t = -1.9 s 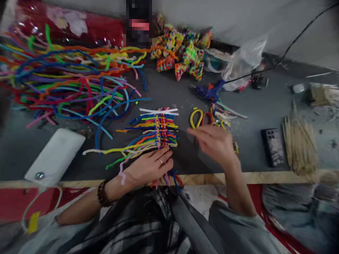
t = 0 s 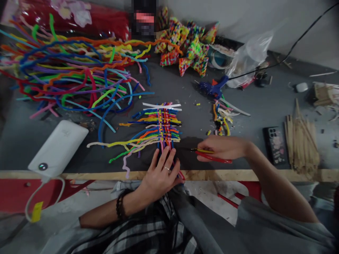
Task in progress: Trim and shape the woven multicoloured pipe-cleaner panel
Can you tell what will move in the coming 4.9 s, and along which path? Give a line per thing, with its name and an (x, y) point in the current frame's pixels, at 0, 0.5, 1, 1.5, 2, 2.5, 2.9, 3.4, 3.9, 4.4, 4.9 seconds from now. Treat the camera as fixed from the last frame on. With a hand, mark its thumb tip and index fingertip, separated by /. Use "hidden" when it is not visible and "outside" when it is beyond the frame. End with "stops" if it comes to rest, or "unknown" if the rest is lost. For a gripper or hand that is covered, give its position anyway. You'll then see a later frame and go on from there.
red and yellow scissors: (199, 151) (194, 148) (188, 144) (187, 145) (187, 144) (186, 145) (187, 145) (185, 145) (184, 144) stops
left hand: (183, 179)/(179, 162) (172, 171)/(178, 167) (173, 170)/(176, 166) (173, 171)/(176, 166) (172, 172)/(176, 167) (172, 171)/(176, 167) (172, 171)/(176, 167) (170, 172)/(175, 168) stops
right hand: (198, 161)/(211, 158) (193, 157)/(207, 154) (186, 155)/(201, 151) (186, 153)/(199, 151) (186, 152)/(201, 150) (188, 149)/(200, 149) (190, 147)/(200, 148) (188, 149)/(199, 148) (183, 151)/(199, 147) (186, 149)/(196, 149) (186, 147)/(195, 148)

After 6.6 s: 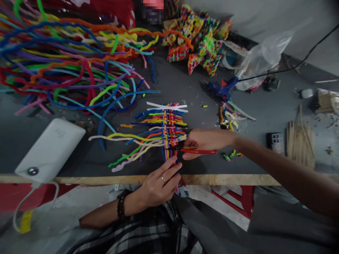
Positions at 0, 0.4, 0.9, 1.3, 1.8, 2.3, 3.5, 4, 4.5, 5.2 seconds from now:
red and yellow scissors: (184, 150) (183, 150) (182, 149) (181, 150) (179, 151) (181, 151) (180, 149) (185, 146) (203, 139) (220, 134)
woven pipe-cleaner panel: (168, 127) (169, 127) (168, 127) (168, 126) (168, 126) (169, 126) (168, 124) (172, 114) stops
bunch of pipe-cleaner offcuts: hidden hidden hidden hidden hidden hidden (171, 162) (173, 162) (190, 151) (206, 137)
left hand: (173, 181)/(180, 176) (174, 181)/(181, 178) (173, 181)/(180, 176) (174, 181)/(181, 176) (174, 181)/(182, 176) (174, 181)/(181, 177) (175, 181)/(180, 176) (175, 182)/(181, 178) (200, 205)/(193, 143) (178, 151)/(189, 146)
right hand: (181, 160)/(199, 154) (180, 158)/(198, 153) (182, 154)/(197, 149) (181, 154)/(195, 152) (179, 156)/(190, 160) (179, 158)/(191, 159) (182, 151)/(193, 153) (182, 155)/(195, 153) (192, 148)/(196, 152) (213, 136)/(222, 142)

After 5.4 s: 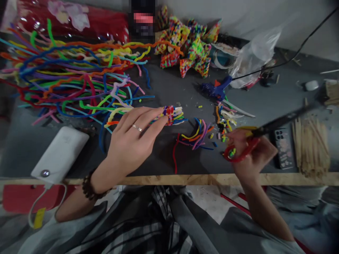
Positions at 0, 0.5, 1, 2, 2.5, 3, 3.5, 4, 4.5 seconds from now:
red and yellow scissors: (257, 133) (182, 161) (226, 139) (205, 151) (219, 138) (259, 108) (267, 110) (241, 137) (192, 165)
woven pipe-cleaner panel: (166, 116) (165, 119) (163, 122) (164, 128) stops
bunch of pipe-cleaner offcuts: (196, 135) (196, 135) (212, 121) (213, 125) (218, 126) (217, 126) (221, 127) (223, 124) (223, 124)
left hand: (157, 130)/(171, 118) (157, 126)/(165, 110) (166, 135)/(167, 131) (170, 145)/(175, 142) (171, 145)/(175, 141) (170, 143)/(175, 141) (170, 143)/(175, 142) (170, 145)/(174, 144) (172, 145)/(174, 141)
right hand: (229, 141)/(216, 143) (165, 164)/(169, 162) (205, 137)/(206, 138) (201, 157)/(195, 154) (207, 144)/(206, 135) (255, 108)/(240, 116) (259, 111)/(241, 121) (224, 139)/(215, 143) (187, 173)/(179, 168)

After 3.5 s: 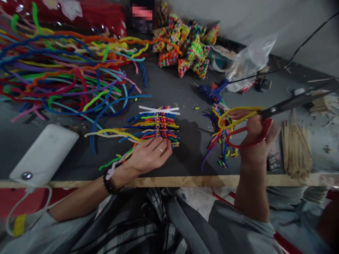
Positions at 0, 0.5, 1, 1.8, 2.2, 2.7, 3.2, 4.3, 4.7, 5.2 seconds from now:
red and yellow scissors: (264, 116) (238, 142) (189, 168) (182, 171) (180, 171) (181, 166) (178, 166) (178, 164) (178, 164) (177, 161)
right hand: (256, 117)/(238, 125) (222, 143)/(212, 147) (183, 176)/(175, 170) (177, 179)/(169, 173) (178, 177)/(169, 175) (178, 169)/(168, 169) (175, 170)/(167, 170) (175, 166)/(172, 180) (173, 165)/(172, 181) (174, 161)/(170, 171)

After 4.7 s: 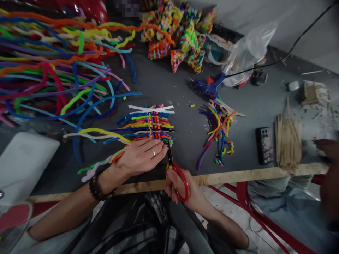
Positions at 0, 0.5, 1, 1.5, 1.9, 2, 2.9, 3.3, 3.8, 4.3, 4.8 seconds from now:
right hand: (168, 169)/(168, 185) (168, 165)/(164, 174) (167, 165)/(167, 181) (167, 166)/(167, 188) (165, 167)/(166, 187) (164, 168)/(165, 188) (166, 163)/(162, 171) (164, 165)/(163, 175) (166, 164)/(166, 184) (171, 161)/(163, 171) (165, 168)/(164, 181)

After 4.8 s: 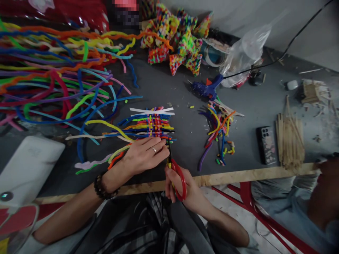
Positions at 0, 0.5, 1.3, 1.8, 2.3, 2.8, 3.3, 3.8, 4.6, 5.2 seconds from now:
red and yellow scissors: (172, 164) (172, 163) (171, 162) (171, 160) (172, 160) (171, 157) (171, 156) (173, 156) stops
right hand: (166, 168)/(166, 182) (168, 165)/(166, 177) (165, 165)/(164, 180) (168, 161)/(165, 170) (171, 158)/(163, 168) (166, 160)/(166, 175) (168, 156)/(164, 167) (168, 155)/(163, 164) (172, 151)/(164, 160) (166, 152)/(160, 158)

